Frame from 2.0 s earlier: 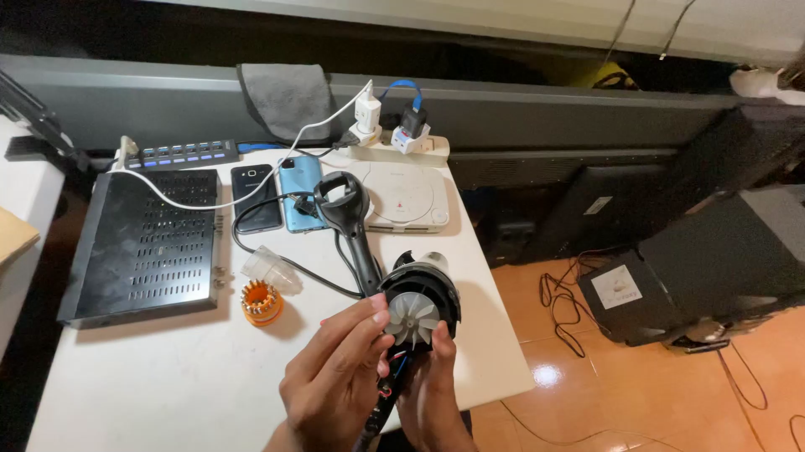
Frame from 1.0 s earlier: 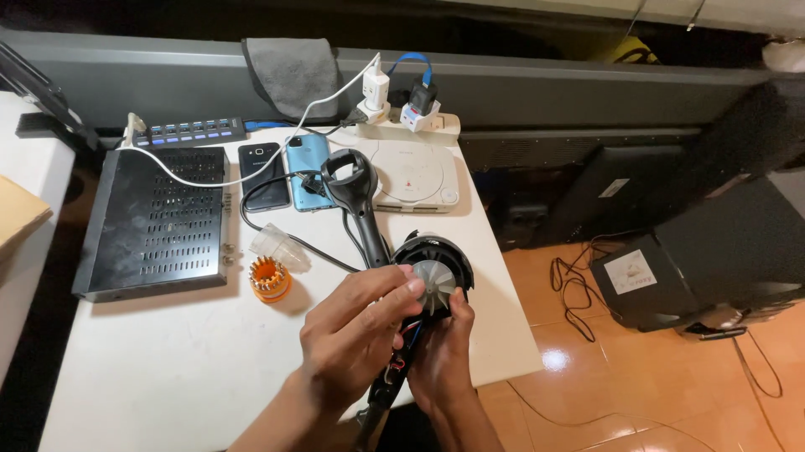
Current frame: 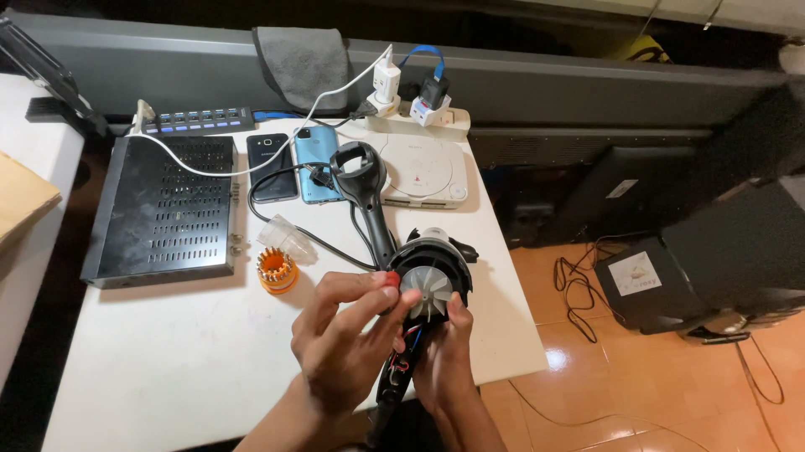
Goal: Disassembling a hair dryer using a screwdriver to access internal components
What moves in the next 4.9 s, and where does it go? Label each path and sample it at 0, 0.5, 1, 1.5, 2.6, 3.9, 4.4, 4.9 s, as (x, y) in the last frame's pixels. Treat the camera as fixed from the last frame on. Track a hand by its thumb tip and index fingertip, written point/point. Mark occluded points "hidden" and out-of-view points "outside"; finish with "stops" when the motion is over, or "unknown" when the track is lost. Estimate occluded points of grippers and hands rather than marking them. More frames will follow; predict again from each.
red and black screwdriver: (390, 280) (378, 289) (380, 293) (379, 293) hidden (369, 277) (375, 272) (377, 268)
left hand: (414, 295)/(389, 292) (387, 296)/(399, 289) (390, 304)/(390, 294) (397, 308)/(390, 302) (369, 299)/(379, 279) (364, 295)/(361, 258) (403, 285)/(380, 263) (380, 284)/(382, 265)

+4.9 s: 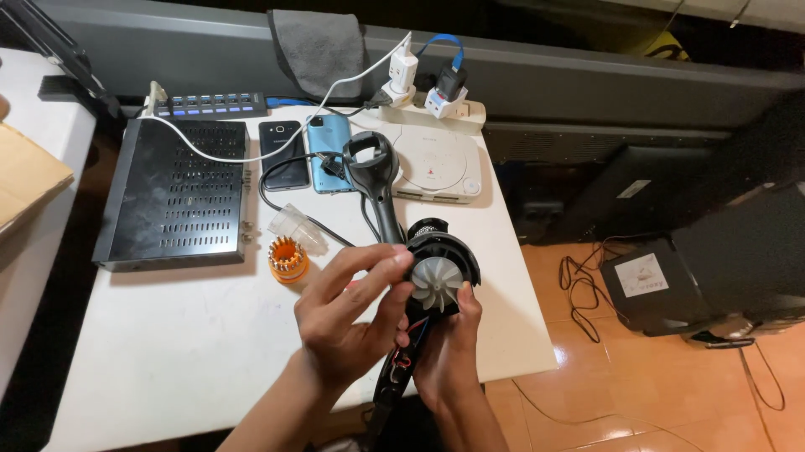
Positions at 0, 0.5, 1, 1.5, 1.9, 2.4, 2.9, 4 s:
black hair dryer body with exposed fan: (431, 301) (441, 301) (435, 300) (432, 299) (426, 301) (434, 297) (428, 293) (441, 282)
red and black screwdriver: (397, 263) (400, 260) (400, 263) (400, 266) (402, 261) (398, 269) (400, 257) (404, 240)
left hand: (400, 280)/(404, 260) (380, 278)/(400, 262) (408, 298)/(403, 258) (416, 279)/(407, 267) (417, 270)/(407, 262) (421, 280)/(391, 271) (422, 269)/(400, 259) (402, 241)/(409, 214)
right hand: (468, 282)/(408, 294) (476, 277)/(413, 289) (472, 279)/(417, 283) (468, 278)/(406, 287) (458, 278)/(396, 294) (470, 275)/(404, 278) (460, 272)/(398, 288) (481, 258)/(409, 262)

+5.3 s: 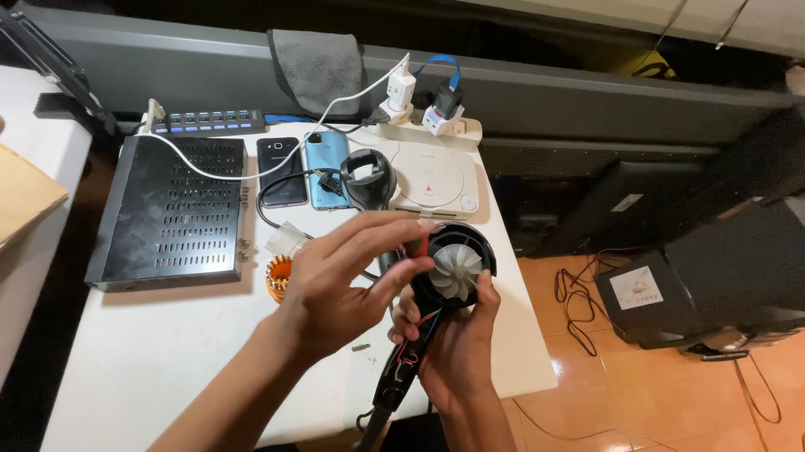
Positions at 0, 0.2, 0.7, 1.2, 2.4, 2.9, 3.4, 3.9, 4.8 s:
black hair dryer body with exposed fan: (447, 293) (446, 292) (443, 295) (437, 299) (435, 308) (431, 305) (435, 303) (425, 302) (421, 301)
red and black screwdriver: (416, 246) (404, 257) (374, 228) hidden (363, 264) (359, 247) (359, 261) (358, 254) (354, 252)
left hand: (430, 262)/(424, 230) (436, 266)/(423, 238) (385, 232)/(375, 201) (402, 272)/(404, 257) (400, 270)/(385, 269) (396, 273)/(380, 255) (405, 269)/(399, 275) (396, 265)/(391, 273) (391, 264)/(388, 269)
right hand: (487, 269)/(419, 284) (485, 269)/(415, 280) (483, 271)/(404, 262) (473, 275)/(405, 286) (473, 284)/(403, 290) (469, 281)/(403, 284) (473, 281)/(408, 282) (461, 280)/(402, 293) (459, 280)/(399, 290)

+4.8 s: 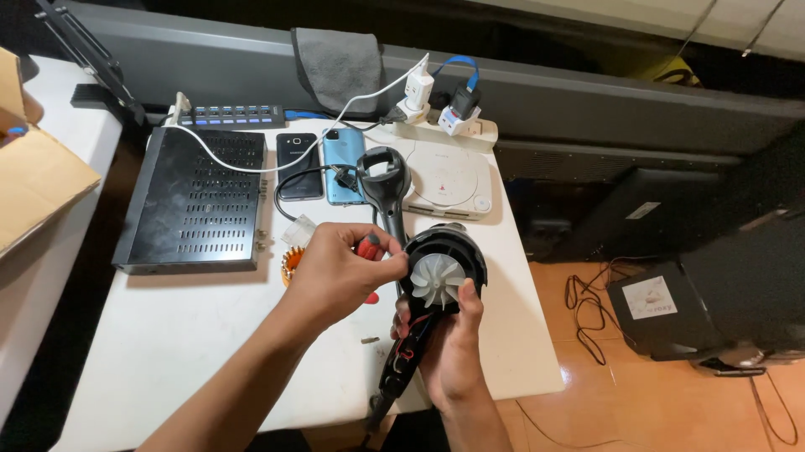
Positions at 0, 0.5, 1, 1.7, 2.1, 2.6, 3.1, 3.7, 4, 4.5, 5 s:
black hair dryer body with exposed fan: (431, 299) (443, 299) (438, 299) (452, 290) (445, 294) (449, 298) (450, 303) (450, 299) (446, 300) (446, 298) (458, 302)
red and black screwdriver: (369, 247) (374, 251) (372, 245) (387, 245) (397, 263) (401, 269) (395, 279) (397, 283) (382, 255) (387, 252) (380, 238)
left hand: (404, 260)/(401, 265) (407, 250)/(410, 265) (408, 258)/(406, 268) (416, 252)/(410, 262) (407, 269)/(417, 260) (420, 271)/(424, 259) (410, 296)/(422, 271) (415, 280)/(417, 262) (420, 262)/(413, 269) (416, 260)/(410, 269) (396, 240)/(409, 231)
right hand: (471, 279)/(410, 286) (479, 278)/(414, 278) (475, 282)/(410, 283) (491, 271)/(424, 270) (478, 274)/(418, 280) (486, 278)/(424, 285) (483, 286)/(419, 297) (486, 281)/(423, 292) (482, 283)/(418, 282) (480, 281)/(420, 283) (495, 285)/(424, 295)

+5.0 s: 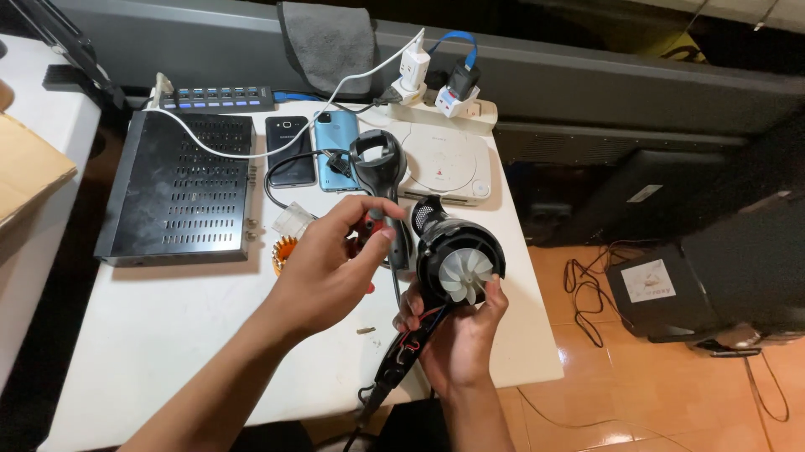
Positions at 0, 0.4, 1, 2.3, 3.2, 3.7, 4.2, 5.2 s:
black hair dryer body with exposed fan: (455, 293) (453, 295) (447, 292) (449, 292) (426, 285) (423, 273) (426, 259) (426, 245)
red and black screwdriver: (372, 227) (370, 256) (386, 243) (332, 307) (436, 339) (450, 320) (442, 300) (447, 278)
left hand: (389, 229)/(403, 219) (405, 262)/(402, 254) (428, 251)/(418, 261) (343, 310)/(337, 309) (459, 342)/(441, 330) (471, 326)/(461, 299) (455, 305)/(453, 275) (443, 281)/(456, 272)
right hand: (494, 274)/(420, 286) (494, 279)/(420, 275) (485, 273)/(420, 274) (487, 282)/(427, 282) (479, 285)/(410, 273) (473, 287)/(431, 284) (467, 282)/(417, 265) (458, 276)/(415, 259)

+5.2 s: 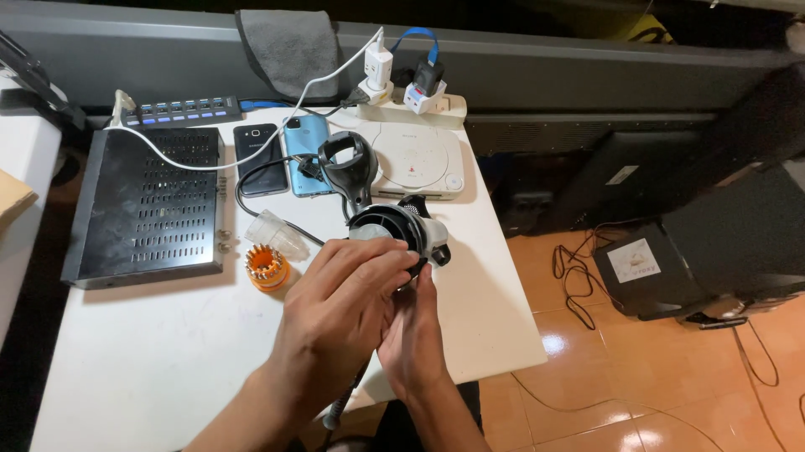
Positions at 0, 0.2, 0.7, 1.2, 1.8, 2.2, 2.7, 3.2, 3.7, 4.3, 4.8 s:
red and black screwdriver: (399, 267) (400, 262) (398, 260) (388, 267) (396, 250) (393, 243) (397, 238) (406, 246) (399, 239) (394, 246) (396, 249)
left hand: (395, 270)/(408, 260) (394, 270)/(402, 237) (397, 268)/(402, 252) (387, 270)/(402, 229) (379, 258)/(396, 211) (400, 247)/(385, 195) (399, 248)/(391, 208) (409, 245)/(401, 224) (405, 244)/(394, 227) (386, 256)/(389, 220) (416, 256)/(395, 244)
right hand: (425, 267)/(384, 253) (429, 266)/(385, 253) (432, 264)/(377, 247) (426, 267)/(377, 251) (432, 256)/(380, 235) (430, 255)/(368, 243) (424, 255)/(376, 231) (421, 259)/(371, 242) (426, 254)/(368, 232) (426, 255)/(372, 231) (427, 253)/(364, 250)

